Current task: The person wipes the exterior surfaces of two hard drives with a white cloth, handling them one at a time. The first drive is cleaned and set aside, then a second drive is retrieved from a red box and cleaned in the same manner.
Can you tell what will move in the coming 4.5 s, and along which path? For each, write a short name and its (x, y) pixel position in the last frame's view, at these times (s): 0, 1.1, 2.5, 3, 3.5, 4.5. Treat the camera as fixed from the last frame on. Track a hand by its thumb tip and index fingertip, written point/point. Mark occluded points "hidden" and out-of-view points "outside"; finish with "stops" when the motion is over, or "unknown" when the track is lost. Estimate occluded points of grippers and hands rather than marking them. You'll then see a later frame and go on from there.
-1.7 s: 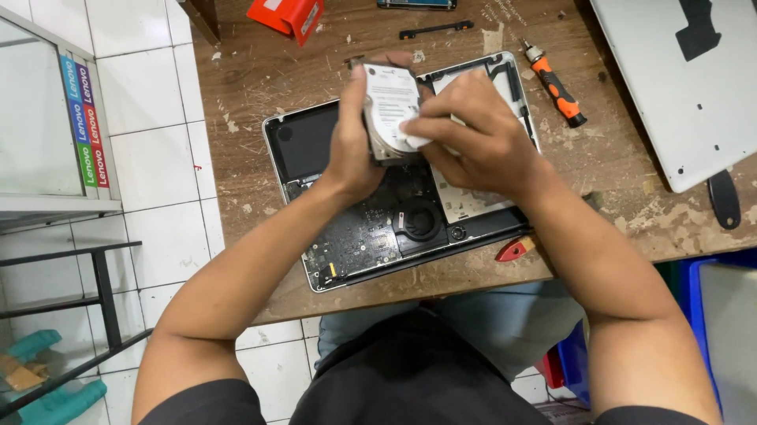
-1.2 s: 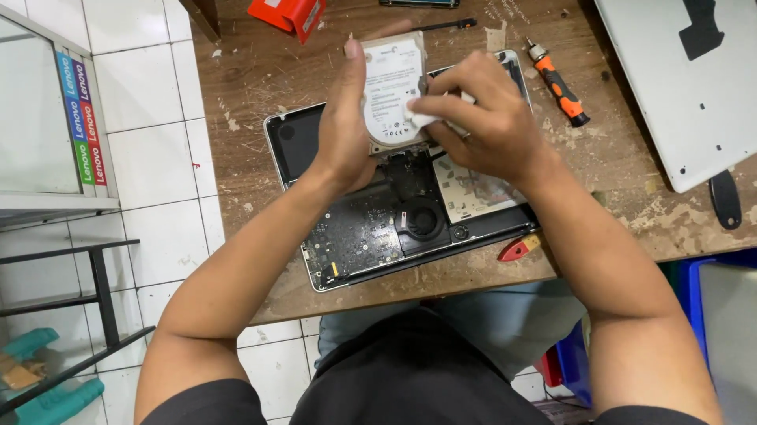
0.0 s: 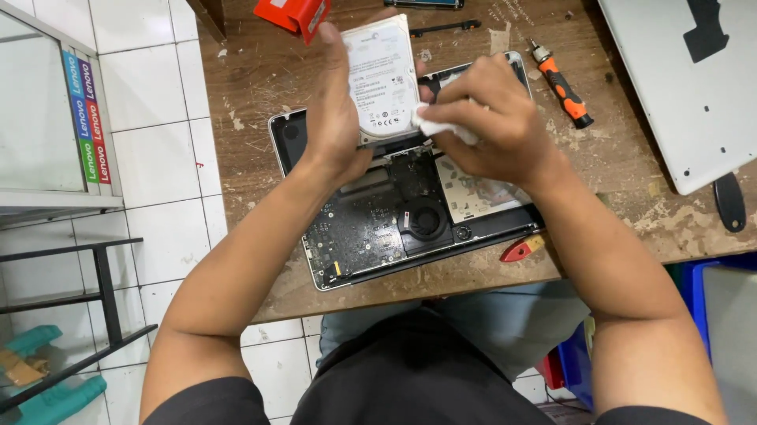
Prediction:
silver laptop hard drive: (380, 79) (425, 133) (413, 132) (406, 127) (416, 141) (398, 112)
crumpled white cloth: (440, 124) (498, 82) (404, 158) (475, 107) (452, 110) (432, 149)
left hand: (331, 34)/(403, 35) (442, 108)/(434, 89) (379, 57)/(460, 75) (374, 53)/(472, 55) (404, 80)/(468, 73) (342, 41)/(437, 38)
right hand: (428, 111)/(433, 108) (476, 64)/(480, 63) (411, 150)/(401, 147) (465, 89)/(464, 88) (445, 102)/(437, 104) (425, 142)/(424, 137)

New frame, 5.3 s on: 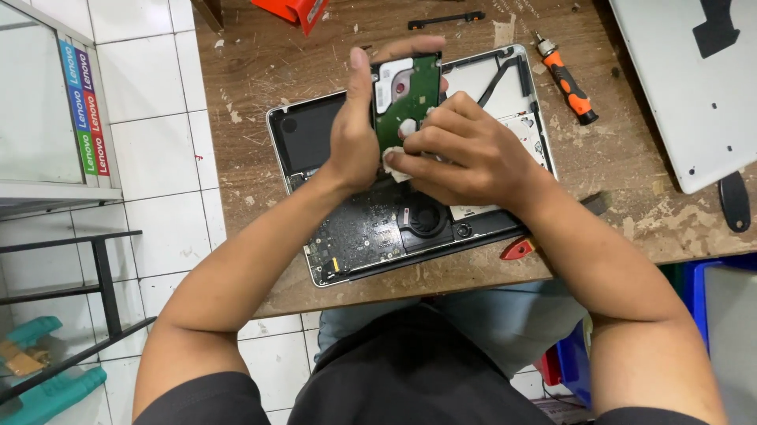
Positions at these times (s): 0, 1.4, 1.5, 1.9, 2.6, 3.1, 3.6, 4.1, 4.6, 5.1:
silver laptop hard drive: (408, 113) (351, 70) (353, 66) (367, 71) (410, 48) (417, 61) (418, 69) (426, 86) (427, 86) (433, 82)
crumpled white cloth: (399, 166) (486, 66) (479, 75) (431, 117) (441, 109) (472, 78) (482, 89) (488, 117) stops
left hand: (350, 50)/(434, 47) (297, 18)/(357, 25) (312, 17)/(356, 37) (335, 22)/(359, 19) (408, 70)/(363, 11) (419, 80)/(380, 14) (424, 90)/(382, 20) (434, 110)/(392, 30) (423, 101)/(394, 26) (413, 107)/(424, 51)
right hand: (403, 165)/(395, 157) (468, 52)/(477, 48) (461, 61)/(469, 60) (437, 107)/(430, 112) (448, 103)/(441, 100) (470, 66)/(467, 64) (477, 79)/(477, 75) (480, 114)/(484, 101) (475, 123)/(483, 102) (476, 121)/(483, 98)

